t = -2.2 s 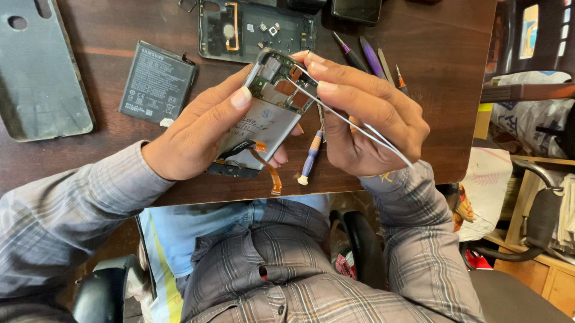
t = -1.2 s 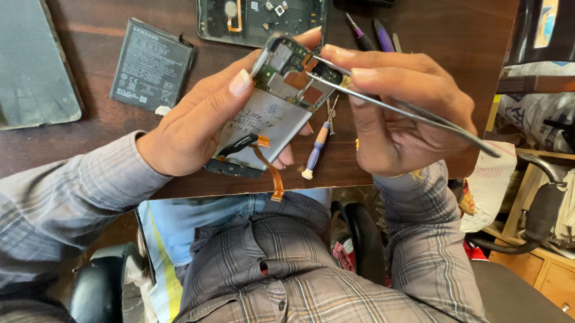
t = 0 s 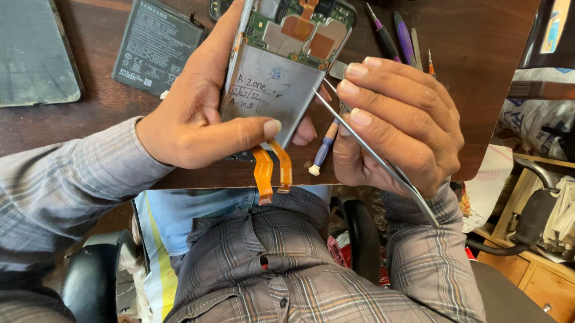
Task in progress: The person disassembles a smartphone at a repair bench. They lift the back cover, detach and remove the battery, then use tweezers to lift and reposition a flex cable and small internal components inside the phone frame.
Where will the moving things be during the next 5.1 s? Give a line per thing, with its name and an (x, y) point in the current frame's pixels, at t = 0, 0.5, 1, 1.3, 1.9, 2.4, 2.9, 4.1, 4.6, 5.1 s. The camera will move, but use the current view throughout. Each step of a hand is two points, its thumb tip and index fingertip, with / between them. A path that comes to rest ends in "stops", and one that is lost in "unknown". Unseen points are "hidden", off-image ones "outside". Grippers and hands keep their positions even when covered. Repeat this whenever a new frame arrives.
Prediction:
opened smartphone with orange flex cables: (277, 75) (278, 77) (278, 78) (276, 76) (281, 78) (287, 88) (287, 94) (293, 122) (294, 134) (295, 137)
metal tweezers: (377, 156) (370, 152) (369, 149) (384, 137) (344, 147) (325, 147) (359, 133) (398, 141) (409, 164) (416, 169)
left hand: (265, 125)/outside (269, 130)/outside (268, 134)/outside (267, 132)/outside (272, 143)/(262, 3) (271, 152)/(277, 10) (274, 153)/(302, 24) (273, 169)/(336, 82) (271, 178)/(344, 96) (275, 177)/(344, 99)
right hand: (341, 113)/(361, 109) (334, 114)/(357, 106) (331, 113)/(354, 103) (340, 108)/(368, 98) (317, 114)/(334, 110) (294, 126)/(311, 115) (322, 111)/(341, 96) (352, 140)/(356, 124) (352, 143)/(356, 145) (360, 151)/(359, 150)

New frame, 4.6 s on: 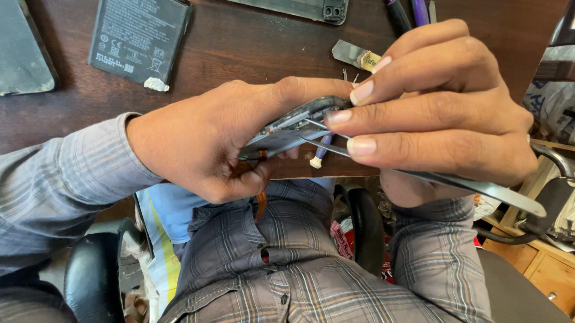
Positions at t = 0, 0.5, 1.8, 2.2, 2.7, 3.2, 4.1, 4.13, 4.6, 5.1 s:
opened smartphone with orange flex cables: (287, 131) (289, 133) (289, 119) (283, 80) (276, 100) (268, 62) (274, 73) (273, 73) (261, 70) (258, 71)
metal tweezers: (420, 175) (429, 180) (438, 132) outside (434, 1) (487, 58) (465, 95) (464, 96) (446, 92) (434, 94)
left hand: (262, 179)/(346, 87) (268, 177)/(346, 90) (270, 162)/(340, 70) (261, 127)/(290, 30) (231, 91)/(241, 29) (260, 115)/(298, 45) (250, 138)/(305, 64) (251, 138)/(306, 62) (240, 125)/(289, 39) (245, 101)/(286, 21)
right hand: (353, 147)/(357, 148) (362, 155)/(361, 154) (353, 98)/(352, 105) outside (398, 8)/outside (432, 40)/(476, 9) (410, 69)/(451, 36) (409, 69)/(451, 36) (389, 64)/(431, 35) (383, 65)/(419, 40)

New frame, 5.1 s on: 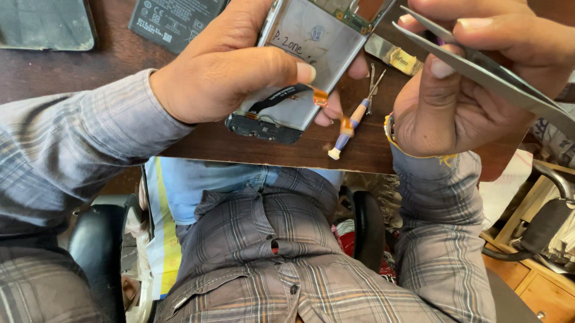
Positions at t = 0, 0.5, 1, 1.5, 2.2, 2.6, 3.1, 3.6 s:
opened smartphone with orange flex cables: (309, 45) (310, 41) (318, 36) (322, 37) (330, 70) (333, 52) (320, 39) (319, 37)
metal tweezers: (490, 77) (480, 91) (480, 117) (437, 136) (429, 152) (471, 142) (509, 89) (479, 111)
left hand: (294, 73)/outside (292, 93)/(330, 11) (296, 95)/(344, 5) (297, 97)/(342, 20) (301, 116)/(370, 57) (299, 98)/(353, 18) (294, 85)/outside (308, 85)/(352, 10)
right hand: (440, 47)/(482, 22) (427, 54)/(467, 37) (434, 90)/(483, 73) (394, 94)/(442, 87) (384, 109)/(425, 104) (433, 113)/(480, 99) (475, 64)/(515, 39) (451, 78)/(491, 60)

